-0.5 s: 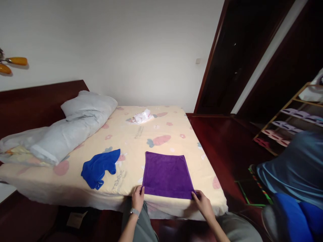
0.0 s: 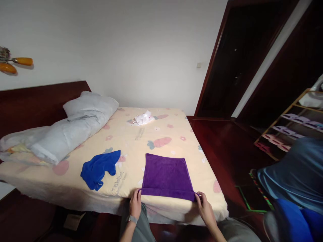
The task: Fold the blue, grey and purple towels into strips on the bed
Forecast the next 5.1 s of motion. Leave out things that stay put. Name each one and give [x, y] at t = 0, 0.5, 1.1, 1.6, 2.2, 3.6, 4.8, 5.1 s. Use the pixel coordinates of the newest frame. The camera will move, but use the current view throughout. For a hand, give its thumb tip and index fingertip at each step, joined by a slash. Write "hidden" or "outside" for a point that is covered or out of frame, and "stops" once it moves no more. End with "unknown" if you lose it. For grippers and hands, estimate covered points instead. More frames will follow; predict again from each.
left hand: [140, 192]/[141, 189] [142, 188]/[143, 185] [162, 203]/[165, 193] [147, 199]/[149, 189] [144, 197]/[148, 188] [143, 197]/[148, 190] [143, 196]/[148, 191] unknown
right hand: [195, 195]/[196, 194] [194, 194]/[193, 195] [175, 205]/[172, 194] [190, 205]/[186, 193] [194, 204]/[187, 194] [192, 205]/[186, 194] [195, 204]/[189, 193] [196, 203]/[190, 191]

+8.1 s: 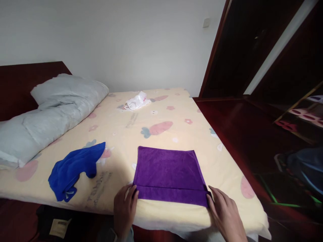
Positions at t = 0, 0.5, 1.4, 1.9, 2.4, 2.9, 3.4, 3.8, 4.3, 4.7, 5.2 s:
purple towel: [169, 175] [168, 175] [168, 170] [167, 169] [167, 168] [167, 167] [167, 163] [167, 166] [167, 165] [166, 165] [168, 161]
left hand: [137, 195]/[137, 187] [156, 209]/[158, 191] [132, 185]/[133, 179] [135, 176]/[134, 172] [163, 192]/[167, 178] [138, 183]/[148, 173] [137, 168]/[138, 162] [137, 165]/[137, 159] [157, 177]/[163, 165] [137, 173]/[148, 164] [139, 158]/[141, 155]
right hand: [209, 199]/[209, 187] [185, 207]/[184, 189] [208, 189]/[205, 183] [204, 180]/[202, 177] [176, 189]/[173, 175] [200, 188]/[194, 174] [201, 173]/[197, 170] [199, 169]/[197, 168] [182, 180]/[176, 167] [199, 176]/[190, 165] [196, 161]/[194, 160]

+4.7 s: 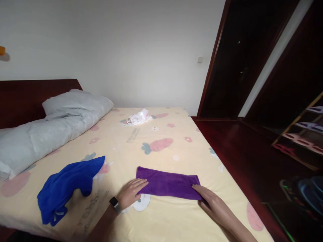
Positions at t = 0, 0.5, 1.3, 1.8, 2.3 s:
purple towel: [168, 184] [170, 180] [165, 176] [167, 186] [180, 149]
left hand: [137, 192]/[149, 183] [140, 175]/[141, 171] [142, 179]/[151, 168] [138, 187]/[150, 178] [153, 147]/[160, 143]
right hand: [202, 200]/[193, 187] [199, 182]/[196, 181] [184, 181]/[176, 170] [195, 194]/[185, 182] [211, 155]/[201, 148]

